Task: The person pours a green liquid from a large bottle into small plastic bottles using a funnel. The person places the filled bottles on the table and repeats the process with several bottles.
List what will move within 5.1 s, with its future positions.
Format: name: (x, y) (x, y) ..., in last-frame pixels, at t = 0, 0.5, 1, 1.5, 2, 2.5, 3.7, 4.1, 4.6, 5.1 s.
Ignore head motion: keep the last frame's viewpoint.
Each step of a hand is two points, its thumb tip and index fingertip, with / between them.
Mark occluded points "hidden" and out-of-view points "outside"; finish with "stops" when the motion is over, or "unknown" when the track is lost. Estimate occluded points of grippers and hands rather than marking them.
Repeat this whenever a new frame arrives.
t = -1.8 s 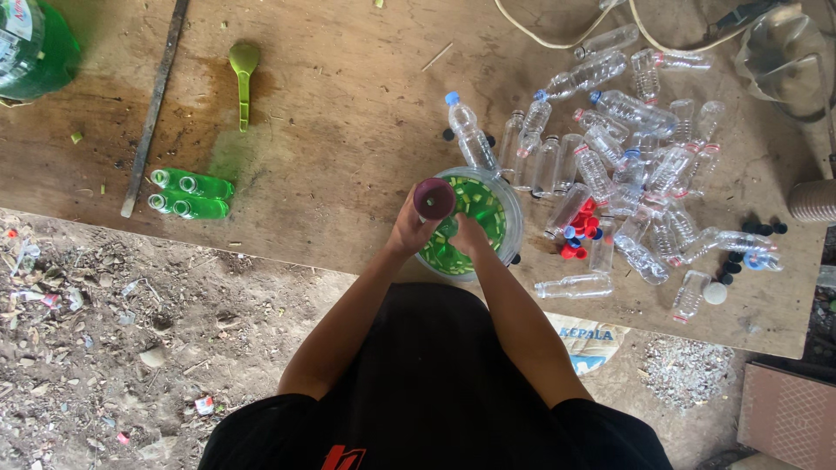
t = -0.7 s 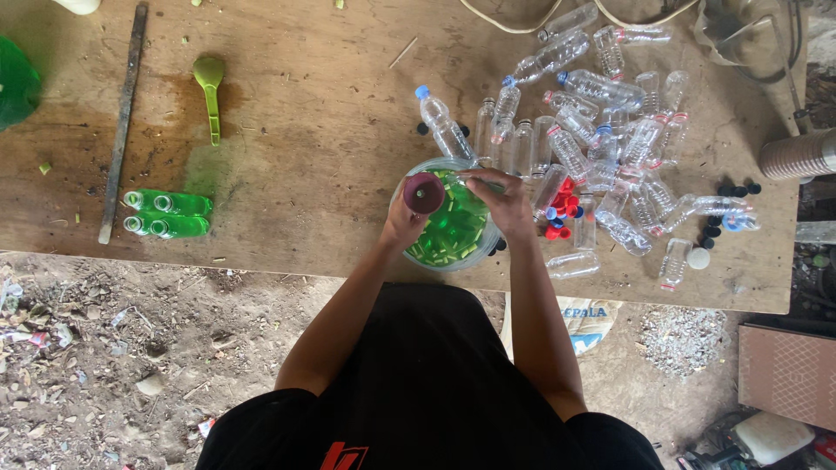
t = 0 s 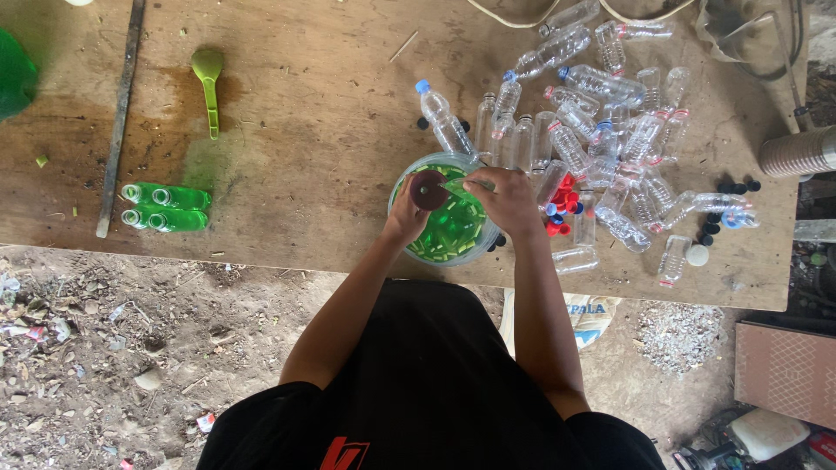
clear plastic cup: (466, 188) (468, 185) (470, 182) (472, 180) (473, 176) (474, 175) (476, 173) (477, 172) (471, 174) (463, 176)
right hand: (465, 184)/(466, 180) (468, 182)/(469, 177) (470, 182)/(473, 176) (473, 182)/(476, 178) (479, 179)/(480, 175) (480, 178)/(481, 173) (485, 177)/(485, 175) (483, 179)/(485, 174) (477, 177)/(478, 172) (470, 175)/(467, 175)

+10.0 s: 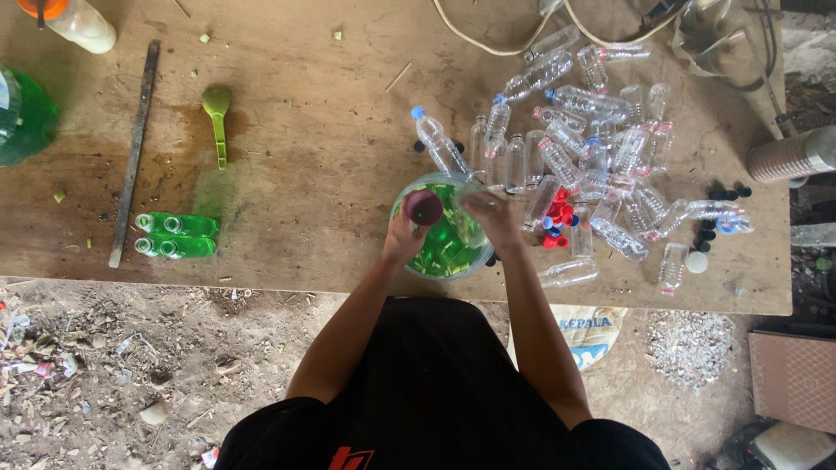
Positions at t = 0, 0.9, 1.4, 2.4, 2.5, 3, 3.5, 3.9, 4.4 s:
clear plastic cup: (468, 204) (443, 240) (445, 243) (464, 206) (466, 203) (467, 197) (456, 198) (448, 199) (446, 199)
right hand: (465, 206)/(463, 199) (442, 257)/(440, 224) (442, 258)/(439, 232) (464, 206)/(465, 196) (466, 202)/(465, 192) (465, 197)/(463, 187) (456, 195)/(457, 194) stops

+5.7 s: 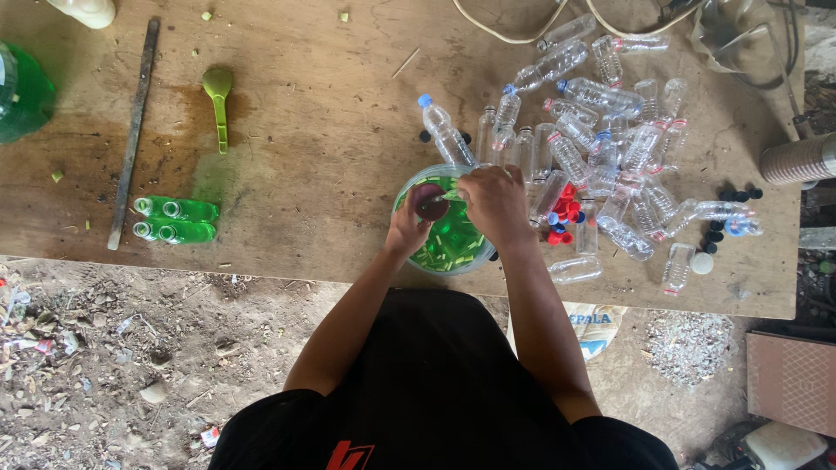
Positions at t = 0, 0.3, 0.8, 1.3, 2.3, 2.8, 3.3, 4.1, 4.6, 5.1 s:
purple funnel: (430, 202) (430, 203) (429, 203) (429, 203) (432, 202) (433, 202) (431, 204) (432, 200) (456, 200) (449, 209)
clear plastic cup: (455, 193) (456, 192) (457, 191) (456, 192) (452, 192) (449, 194) (472, 193) (440, 248) stops
right hand: (470, 193)/(463, 193) (470, 192)/(465, 193) (472, 191)/(466, 192) (472, 189)/(467, 192) (471, 191)/(461, 191) (464, 192)/(458, 192) (464, 203)/(473, 186) (422, 228)/(436, 176) (446, 209)/(464, 186) (446, 218)/(459, 198)

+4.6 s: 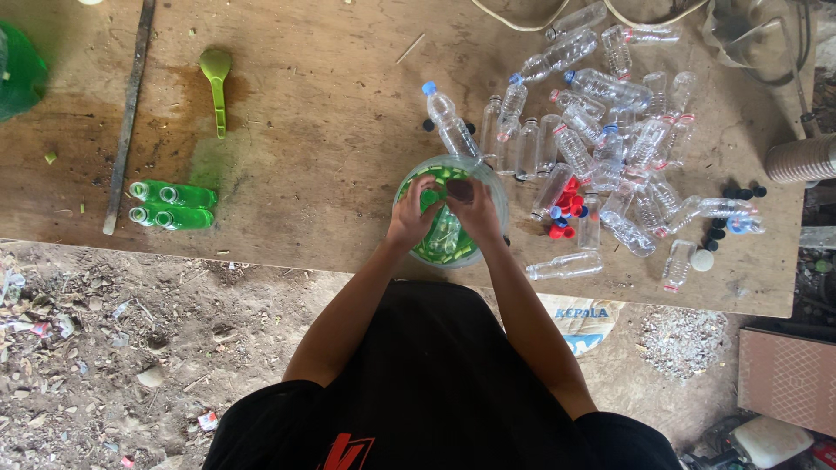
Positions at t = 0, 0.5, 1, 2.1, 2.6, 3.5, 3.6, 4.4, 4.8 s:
purple funnel: (458, 191) (451, 199) hidden (430, 203) stops
small clear plastic bottle: (430, 202) (429, 204) (438, 199) (261, 216) (218, 248) (212, 243) (216, 241) (193, 240) (193, 240)
left hand: (441, 202)/(432, 177) (442, 202)/(431, 178) (451, 201)/(440, 175) (274, 223)/(247, 209) (237, 256)/(214, 250) (235, 250)/(213, 249) (237, 251)/(217, 249) (333, 173)/(330, 159) (525, 203)/(528, 189)
right hand: (448, 200)/(467, 177) (447, 209)/(461, 189) (437, 210)/(446, 180) (280, 224)/(266, 196) (238, 253)/(213, 237) (232, 247)/(211, 230) (234, 248)/(217, 227) (325, 164)/(326, 143) (536, 219)/(553, 204)

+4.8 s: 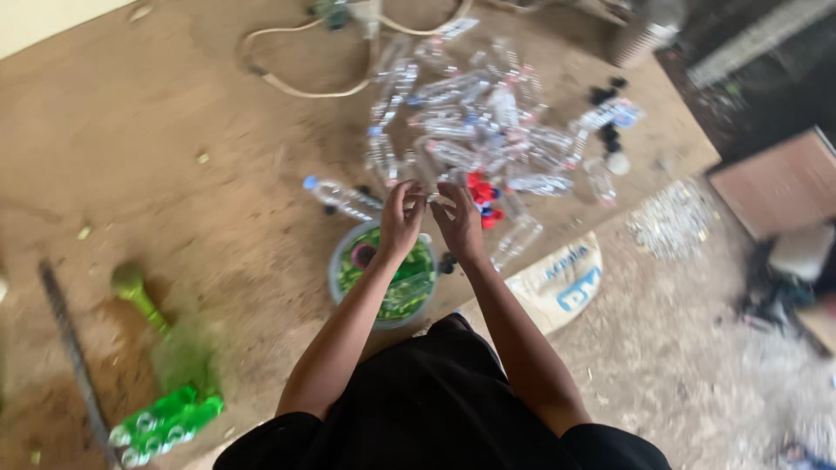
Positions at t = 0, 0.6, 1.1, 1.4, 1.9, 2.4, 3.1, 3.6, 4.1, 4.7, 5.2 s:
purple funnel: (364, 255) (364, 255) (364, 255) (364, 255) (364, 255) (364, 255) (380, 213) (382, 209) (384, 204) (385, 171) (369, 201)
small clear plastic bottle: (512, 205) (512, 205) (512, 205) (499, 172) (501, 169) (434, 148) (357, 207) (358, 218) (358, 219) (367, 221) (368, 228)
left hand: (422, 198)/(418, 184) (505, 195)/(500, 180) (500, 194)/(486, 178) (501, 186)/(488, 169) (489, 169)/(473, 166) (432, 169)/(411, 156) (368, 212)/(343, 200) (383, 225)/(345, 208) (375, 227)/(346, 209) (378, 233)/(358, 204) (383, 231)/(359, 205)
right hand: (435, 206)/(442, 186) (518, 191)/(528, 177) (490, 209)/(501, 189) (488, 202)/(499, 183) (487, 194)/(501, 189) (456, 176)/(456, 171) (385, 225)/(381, 204) (386, 231)/(379, 202) (382, 222)/(381, 189) (387, 192)/(382, 156) (375, 224)/(364, 183)

